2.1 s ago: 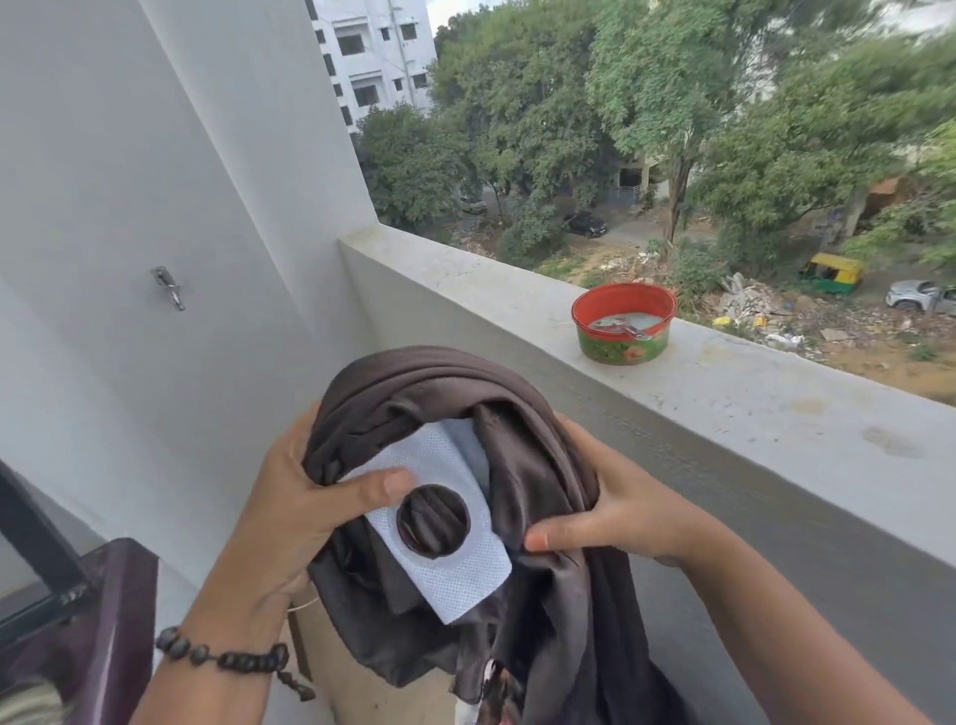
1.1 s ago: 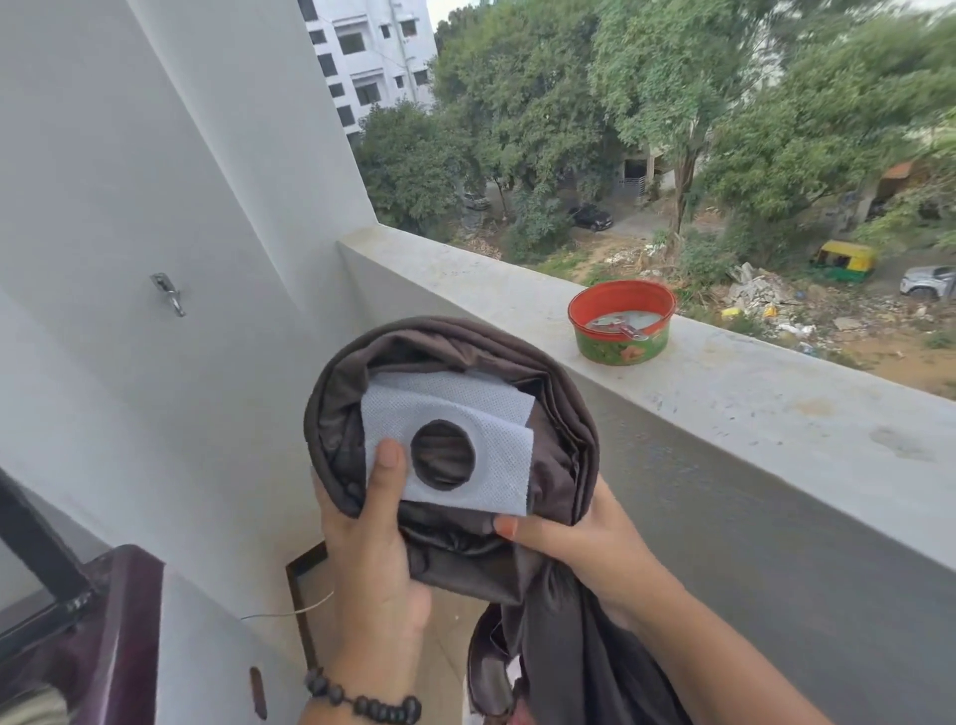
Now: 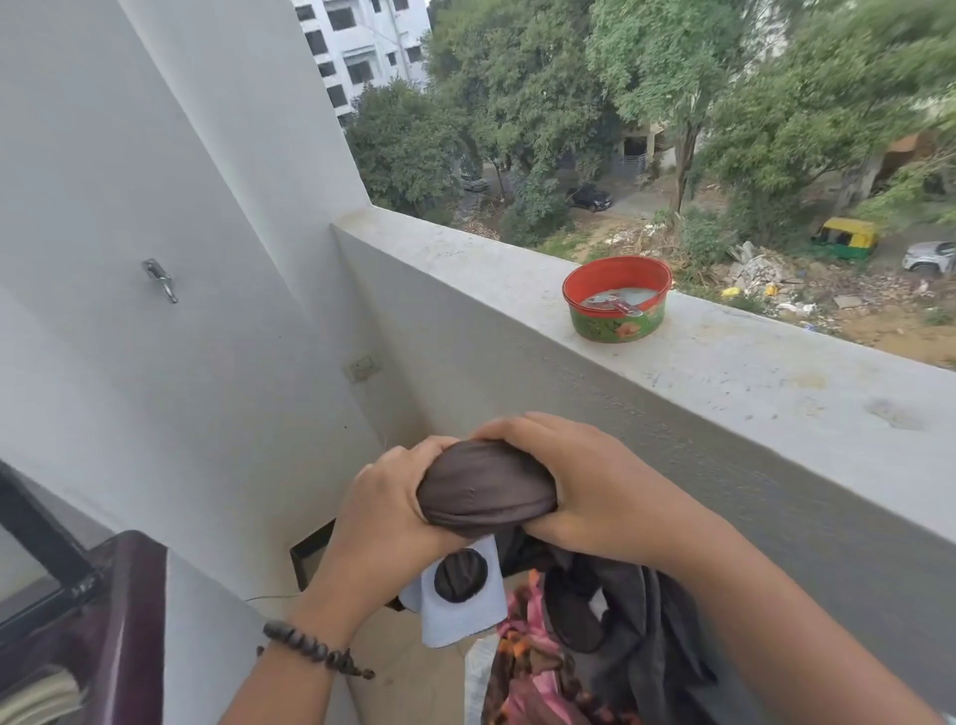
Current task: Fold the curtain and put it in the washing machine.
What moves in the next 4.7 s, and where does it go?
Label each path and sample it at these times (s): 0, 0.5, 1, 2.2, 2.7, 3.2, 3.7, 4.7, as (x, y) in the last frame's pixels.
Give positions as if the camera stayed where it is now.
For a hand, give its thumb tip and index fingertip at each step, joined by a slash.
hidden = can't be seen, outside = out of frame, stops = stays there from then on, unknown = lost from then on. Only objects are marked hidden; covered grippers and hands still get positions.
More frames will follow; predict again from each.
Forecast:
brown eyelet curtain: (508, 531) (461, 460) (501, 488) (424, 467) (443, 485) (452, 486) (485, 529) (360, 553)
left hand: (500, 538)/(481, 436) (409, 456)/(399, 415) (432, 509)/(356, 397) (346, 453)/(331, 417) (363, 512)/(353, 448) (522, 588)/(353, 385) (504, 542)/(487, 443) (338, 538)/(301, 497)
right hand: (514, 509)/(466, 442) (534, 561)/(529, 390) (545, 486)/(538, 406) (528, 530)/(494, 409) (497, 482)/(495, 419) (485, 503)/(481, 406) (492, 534)/(450, 426) (389, 564)/(410, 444)

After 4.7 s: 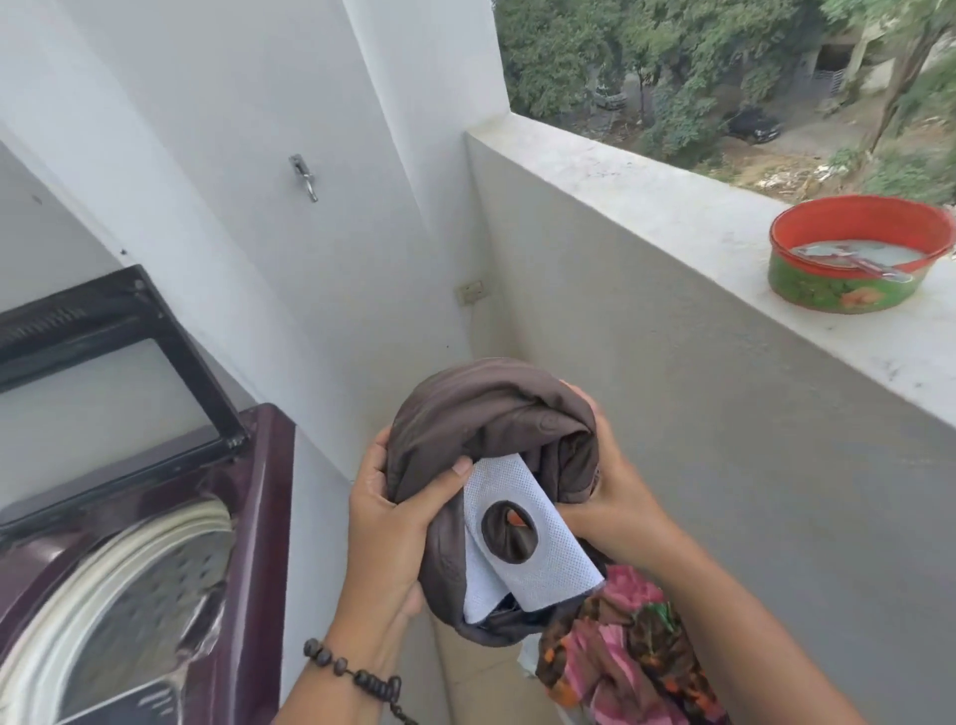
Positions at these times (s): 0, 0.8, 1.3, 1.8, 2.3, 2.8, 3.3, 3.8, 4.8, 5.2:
brown eyelet curtain: (493, 493) (280, 530) (74, 637) (41, 665) (113, 591) (159, 614) (194, 670) (209, 674) (209, 674) hidden
left hand: (474, 473)/(437, 421) (193, 525)/(180, 484) outside outside (23, 599)/(7, 590) (75, 606)/(56, 587) (114, 664)/(133, 632) (143, 642)/(118, 596) (119, 561)/(98, 525) (223, 524)/(201, 479)
right hand: (516, 509)/(551, 388) (240, 548)/(254, 443) (4, 657)/(13, 555) outside (74, 597)/(48, 535) (168, 589)/(152, 552) (172, 633)/(193, 592) (173, 626)/(179, 582) (132, 563)/(151, 501) (234, 526)/(261, 467)

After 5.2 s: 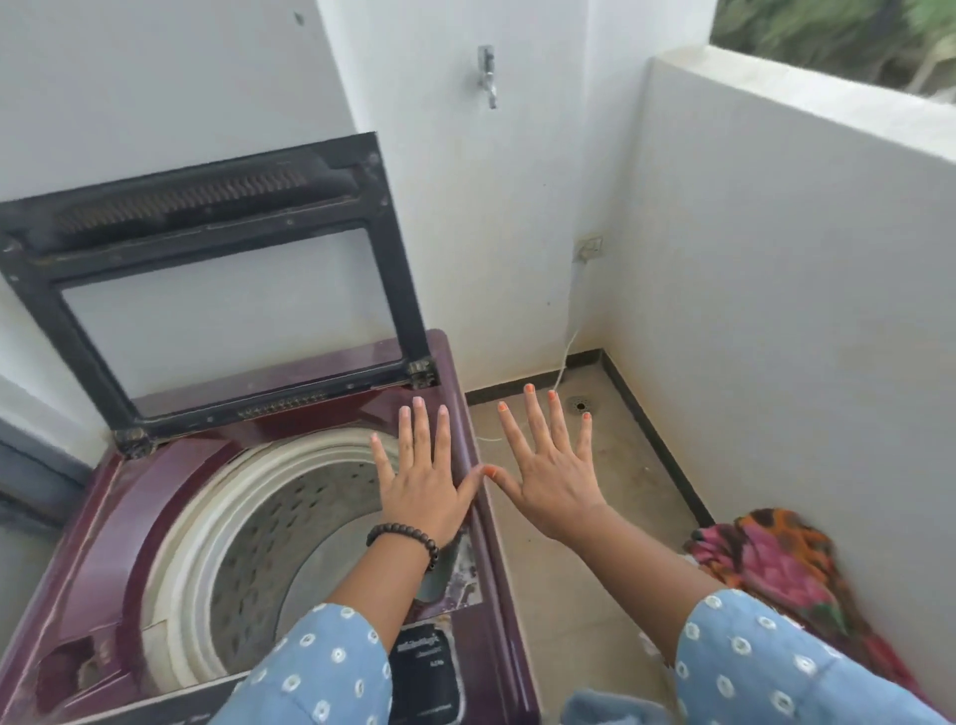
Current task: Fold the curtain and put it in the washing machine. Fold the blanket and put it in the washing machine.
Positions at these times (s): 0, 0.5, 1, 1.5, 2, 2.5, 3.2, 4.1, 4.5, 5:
brown floral blanket: (777, 576) (777, 576) (777, 576) (777, 576) (819, 622) (825, 620) (910, 655) outside outside outside
left hand: (483, 459)/(435, 403) (689, 506)/(640, 436) (823, 626)/(782, 553) (845, 655)/(821, 584) (809, 661)/(780, 595) (797, 657)/(772, 594) (903, 546)/(901, 515) (803, 496)/(811, 500) outside outside
right hand: (482, 462)/(504, 399) (675, 492)/(698, 441) (827, 604)/(849, 571) (830, 664)/(850, 646) (808, 664)/(826, 647) (833, 637)/(826, 627) outside/(931, 501) outside outside outside

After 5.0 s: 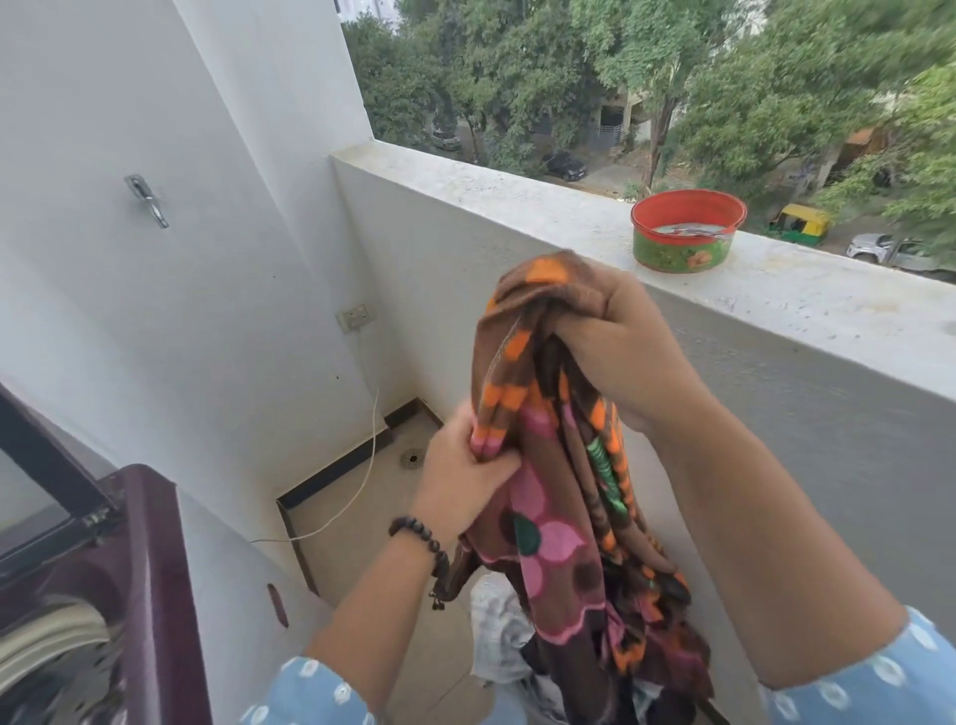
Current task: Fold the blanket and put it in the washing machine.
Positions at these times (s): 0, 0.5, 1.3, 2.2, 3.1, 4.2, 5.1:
brown floral blanket: (560, 501) (541, 560) (559, 514) (545, 559) (489, 547) (534, 493) (583, 460)
left hand: (527, 448)/(511, 427) (436, 418)/(459, 401) (394, 381)/(403, 385) (468, 414)/(471, 427) (470, 330)/(460, 313) (496, 521)/(509, 521) (557, 282)/(568, 304)
right hand: (543, 322)/(509, 307) (550, 481)/(519, 356) (563, 375)/(555, 341) (452, 371)/(474, 397) (393, 402)/(407, 345) (475, 248)/(457, 251) (522, 364)/(529, 267)

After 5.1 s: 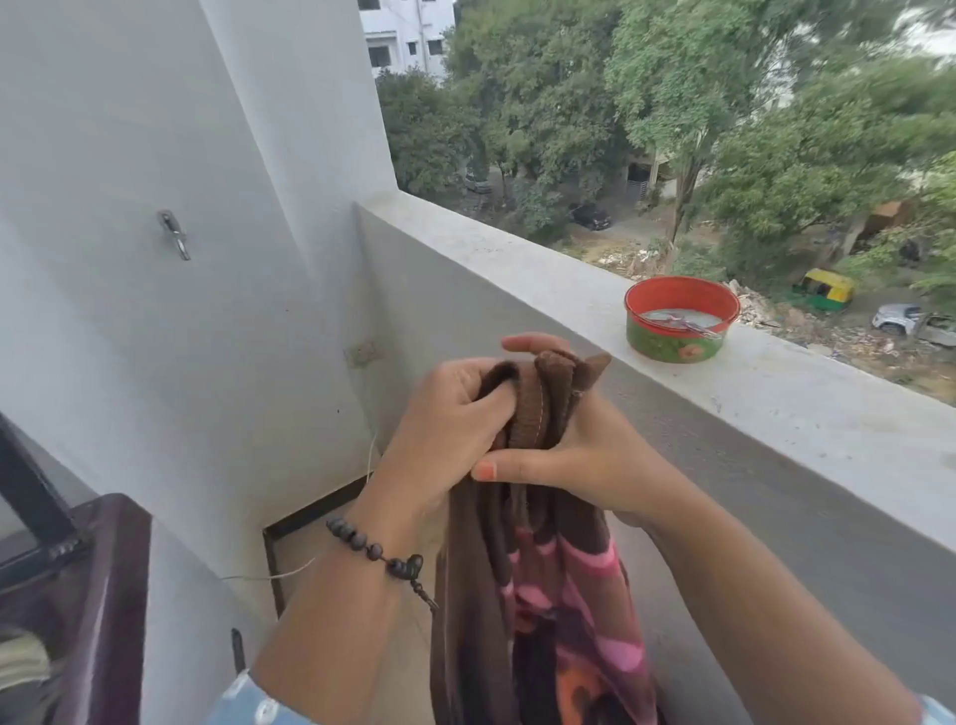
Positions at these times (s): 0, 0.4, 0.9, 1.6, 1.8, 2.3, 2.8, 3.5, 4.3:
brown floral blanket: (541, 568) (580, 557) (612, 552) (625, 599) (631, 573) (601, 558) (614, 597) (614, 536) (574, 541)
left hand: (526, 378)/(537, 400) (552, 486)/(524, 447) (428, 533)/(445, 526) (555, 450)/(556, 430) (552, 538)/(556, 514) (405, 506)/(426, 494) (544, 453)/(538, 431) (457, 471)/(472, 456) (539, 401)/(529, 372)
right hand: (478, 465)/(501, 359) (533, 373)/(539, 371) (652, 342)/(657, 329) (565, 454)/(566, 436) (588, 407)/(597, 391) (644, 368)/(645, 347) (548, 470)/(540, 436) (632, 398)/(611, 360) (607, 409)/(579, 311)

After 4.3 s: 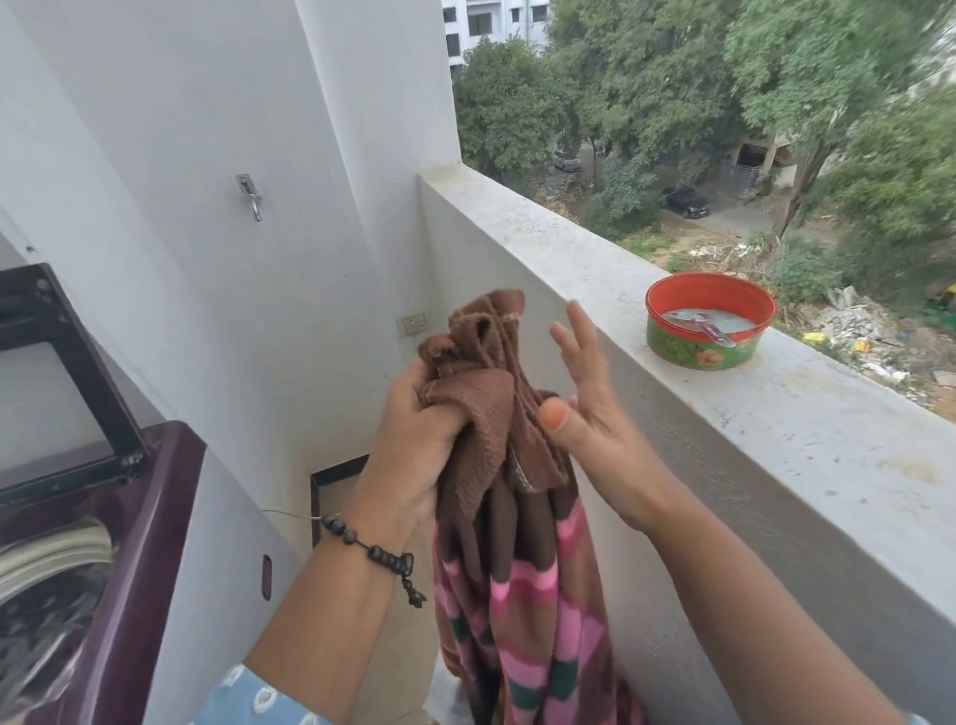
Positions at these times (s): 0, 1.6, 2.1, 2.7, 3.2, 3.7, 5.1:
brown floral blanket: (515, 531) (342, 495) (242, 465) (258, 473) (277, 538) (236, 452) (256, 489)
left hand: (505, 387)/(501, 357) (245, 416)/(269, 357) (169, 370)/(243, 361) (173, 434)/(161, 375) (277, 486)/(284, 411) (170, 379)/(163, 374) (234, 435)/(215, 359)
right hand: (542, 403)/(566, 300) (389, 472)/(390, 416) (203, 488)/(278, 376) (285, 479)/(286, 388) (278, 510)/(250, 415) (256, 530)/(356, 405) (276, 526)/(341, 366)

